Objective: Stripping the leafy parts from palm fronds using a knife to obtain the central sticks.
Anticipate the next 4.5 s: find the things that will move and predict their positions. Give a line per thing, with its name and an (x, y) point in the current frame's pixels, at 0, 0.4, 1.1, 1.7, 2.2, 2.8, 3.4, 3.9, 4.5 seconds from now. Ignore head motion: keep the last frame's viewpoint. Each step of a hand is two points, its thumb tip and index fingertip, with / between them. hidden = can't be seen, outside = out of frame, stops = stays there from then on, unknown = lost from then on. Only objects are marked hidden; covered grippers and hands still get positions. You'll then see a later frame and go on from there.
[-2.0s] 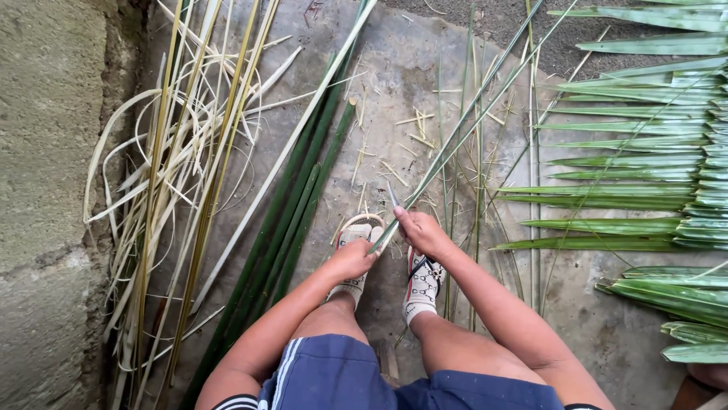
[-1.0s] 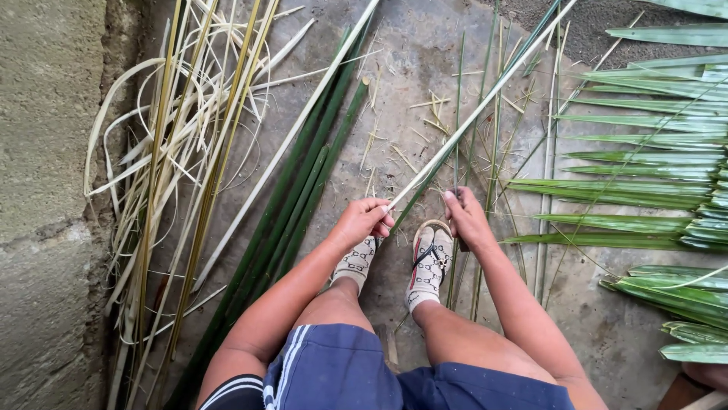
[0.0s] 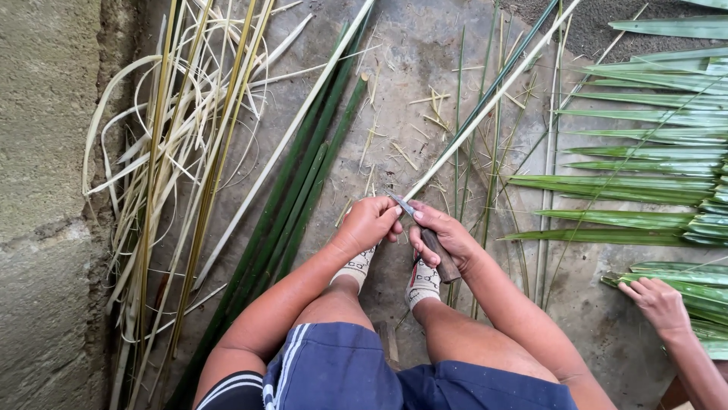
knife with a brown wooden handle: (430, 237) (429, 231) (432, 206) (463, 156) (483, 142) (455, 159) (429, 193) (428, 190) (429, 198)
thin split palm strip, pale with a green back: (489, 102) (493, 105) (468, 107) (460, 120) (448, 148) (423, 158) (434, 134) (431, 128) (424, 144)
curly white palm shaving: hidden hidden hidden (436, 113) (412, 149) (371, 168) (394, 157) (386, 141) (367, 161)
left hand: (396, 211)/(399, 219) (395, 214)/(392, 219) (381, 217)/(381, 223) (340, 252)/(340, 254) (294, 300)/(299, 298) (264, 316)/(260, 310) (394, 194)/(402, 192) (384, 202)/(393, 204) (370, 217)/(380, 219)
right hand: (422, 215)/(410, 200) (423, 210)/(412, 197) (425, 182)/(417, 176) (462, 130)/(457, 127) (482, 121)/(470, 114) (452, 138)/(437, 131) (424, 170)/(418, 160) (428, 161)/(419, 157) (422, 175)/(416, 166)

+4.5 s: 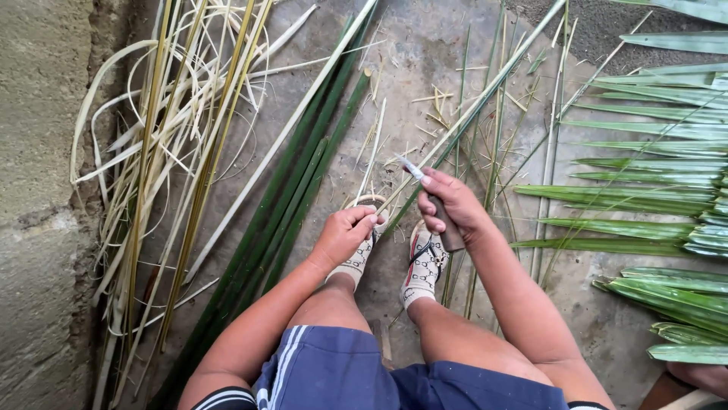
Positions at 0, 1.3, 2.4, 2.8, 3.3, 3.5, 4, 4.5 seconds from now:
knife with a brown wooden handle: (436, 202) (555, 113) (523, 162) (510, 169) (516, 171) (510, 174) (464, 198) (462, 206)
thin split palm strip, pale with a green back: (438, 148) (415, 190) (385, 157) stops
curly white palm shaving: (372, 159) (303, 229) (303, 229) (328, 237) (104, 32) (109, 79) stops
thin pale palm sliver: hidden (452, 135) (405, 82) (405, 82) (405, 82) (405, 82) (436, 65) (365, 39)
left hand: (375, 219)/(384, 221) (281, 301)/(289, 299) (324, 254)/(327, 214) (327, 245)/(325, 243) (85, 32)/outside (256, 96)/(253, 50) (369, 139)/(367, 139) (355, 166)/(337, 135)
right hand: (429, 177)/(423, 168) (561, 90)/(546, 78) (528, 139)/(519, 125) (509, 150)/(504, 138) (512, 154)/(508, 141) (507, 157)/(503, 145) (456, 193)/(452, 183) (452, 194)/(449, 186)

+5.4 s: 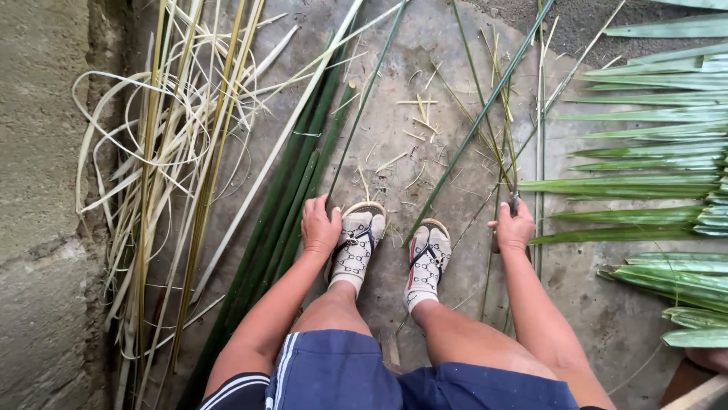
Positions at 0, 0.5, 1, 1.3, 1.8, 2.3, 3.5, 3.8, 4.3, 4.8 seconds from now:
knife with a brown wooden handle: (513, 207) (438, 195) (433, 201) (433, 198) (431, 212) (416, 223) (429, 178) (401, 177) (389, 188) (383, 201)
long split palm stalk, green with a pale inner face: (480, 118) (471, 113) (472, 110) (468, 110) (442, 100) (449, 108) (430, 117) (400, 119) (389, 125) (404, 115)
left hand: (338, 212)/(331, 196) (402, 234)/(397, 214) (394, 221)/(395, 217) (402, 222)/(402, 204) (363, 201)/(370, 189) (386, 211)/(390, 214) (361, 240)/(357, 251) (332, 252)/(329, 263) (325, 263)/(323, 272) (335, 236)/(348, 229)
right hand: (503, 204)/(506, 198) (428, 191)/(431, 186) (431, 187)/(429, 184) (435, 184)/(426, 179) (433, 191)/(427, 189) (410, 202)/(403, 190) (415, 153)/(411, 149) (390, 158)/(387, 152) (376, 168)/(374, 163) (376, 183)/(371, 175)

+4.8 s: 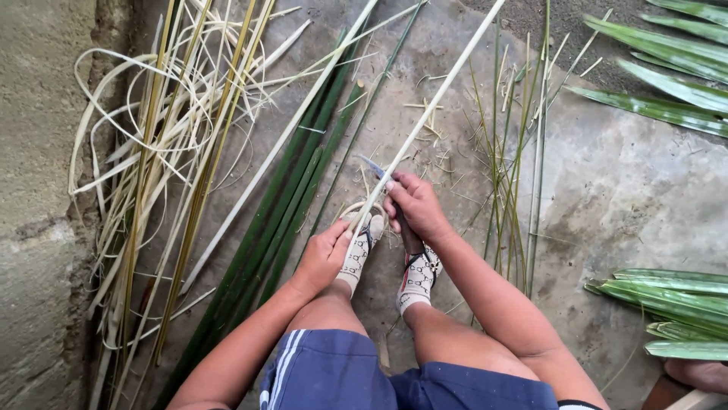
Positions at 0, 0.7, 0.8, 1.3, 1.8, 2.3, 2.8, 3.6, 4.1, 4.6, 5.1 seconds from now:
knife with a brown wooden handle: (397, 205) (407, 214) (405, 209) (397, 213) (399, 216) (448, 169) (467, 147) (488, 152) (442, 176) (469, 173) (497, 153)
long split palm stalk, green with a pale inner face: (423, 121) (449, 117) (442, 119) (429, 126) (425, 125) (439, 140) (438, 143) (434, 169) (411, 166) (428, 169) (423, 181)
long pale palm shaving: hidden hidden hidden hidden hidden (336, 254) (332, 250) (334, 235) (327, 240) (343, 210) (342, 205)
left hand: (347, 236)/(360, 230) (348, 242)/(362, 240) (348, 242)/(360, 240) (343, 243)/(353, 243) (342, 241)/(351, 244) (328, 262)/(332, 264) (299, 297)/(304, 301) (222, 388)/(230, 393) (338, 256)/(340, 265) (325, 272)/(331, 285) (291, 305)/(302, 301)
right hand: (391, 186)/(386, 178) (400, 190)/(396, 194) (397, 188)/(392, 191) (387, 190)/(380, 195) (384, 194)/(380, 200) (440, 141)/(438, 145) (465, 125)/(455, 125) (487, 124)/(475, 121) (439, 150)/(434, 148) (458, 145)/(455, 146) (504, 124)/(492, 120)

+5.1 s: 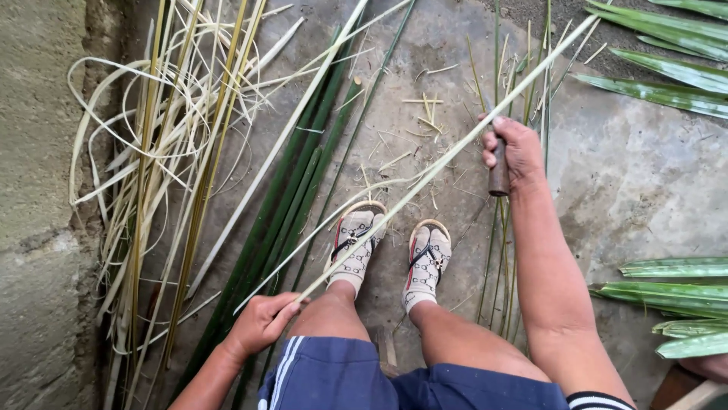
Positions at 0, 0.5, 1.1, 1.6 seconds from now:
knife with a brown wooden handle: (497, 150) (484, 173) (472, 167) (560, 152)
long split palm stalk, green with a pale inner face: (421, 182) (388, 223) (349, 242) (348, 267)
long pale palm shaving: (341, 208) (338, 126) (308, 99) (312, 98)
left hand: (292, 312)/(303, 307) (276, 328)/(283, 315) (352, 245)/(358, 251) (350, 265)/(349, 272)
right hand: (503, 120)/(490, 116) (480, 144)/(467, 139) (466, 146)/(461, 146) (577, 128)/(564, 115)

